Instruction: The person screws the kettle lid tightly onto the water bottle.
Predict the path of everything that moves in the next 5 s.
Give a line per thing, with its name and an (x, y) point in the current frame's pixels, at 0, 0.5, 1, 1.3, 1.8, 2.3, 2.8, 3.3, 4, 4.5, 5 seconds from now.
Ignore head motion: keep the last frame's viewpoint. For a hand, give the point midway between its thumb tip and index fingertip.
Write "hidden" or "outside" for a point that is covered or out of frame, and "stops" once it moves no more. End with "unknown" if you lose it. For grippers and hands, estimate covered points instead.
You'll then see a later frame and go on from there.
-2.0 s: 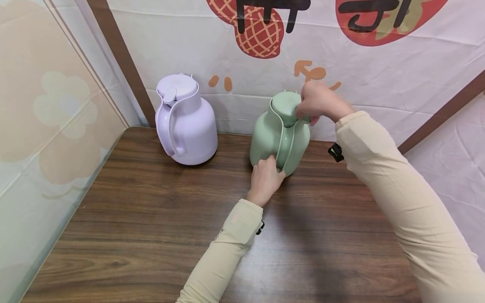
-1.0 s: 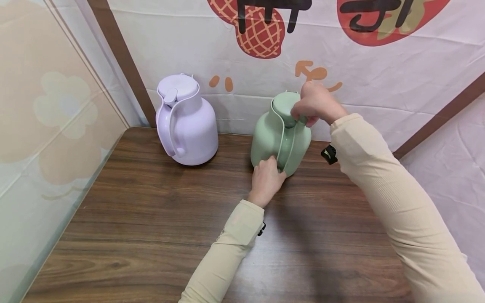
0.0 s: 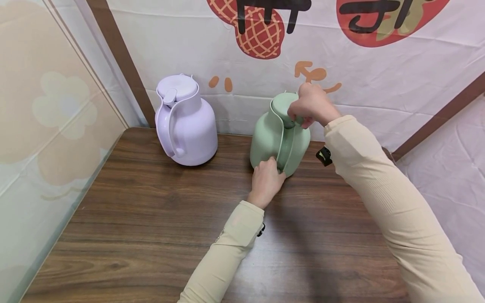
right hand: (290, 113) (288, 112) (287, 112) (285, 113) (279, 118) stops

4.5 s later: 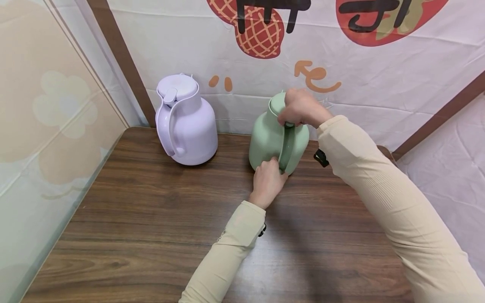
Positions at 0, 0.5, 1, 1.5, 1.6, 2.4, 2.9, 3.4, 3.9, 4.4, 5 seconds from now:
green thermos kettle: (278, 140) (278, 140) (279, 140) (279, 140) (279, 140) (278, 141) (278, 142) (275, 142) (265, 141) (255, 139) (243, 135)
green kettle lid: (285, 105) (285, 105) (286, 105) (286, 105) (286, 105) (286, 105) (286, 107) (282, 106) (272, 105) (259, 102) (245, 98)
left hand: (272, 172) (273, 172) (273, 172) (274, 171) (274, 171) (268, 172) (264, 170) (257, 168) (248, 167) (237, 166) (226, 163)
right hand: (280, 117) (279, 118) (278, 119) (279, 122) (278, 121) (282, 124) (290, 131) (298, 156) (297, 182) (298, 201) (298, 204)

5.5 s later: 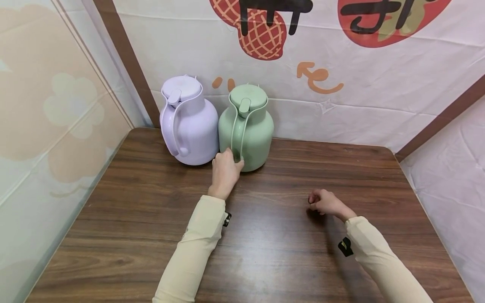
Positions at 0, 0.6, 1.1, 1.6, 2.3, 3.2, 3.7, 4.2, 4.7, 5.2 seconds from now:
left hand: (229, 160) (232, 155) (232, 156) (232, 159) (233, 183) (229, 192) unknown
right hand: (300, 205) (301, 204) (301, 205) (300, 206) (300, 209) (297, 202) (289, 204) (290, 206) (289, 211) (289, 211)

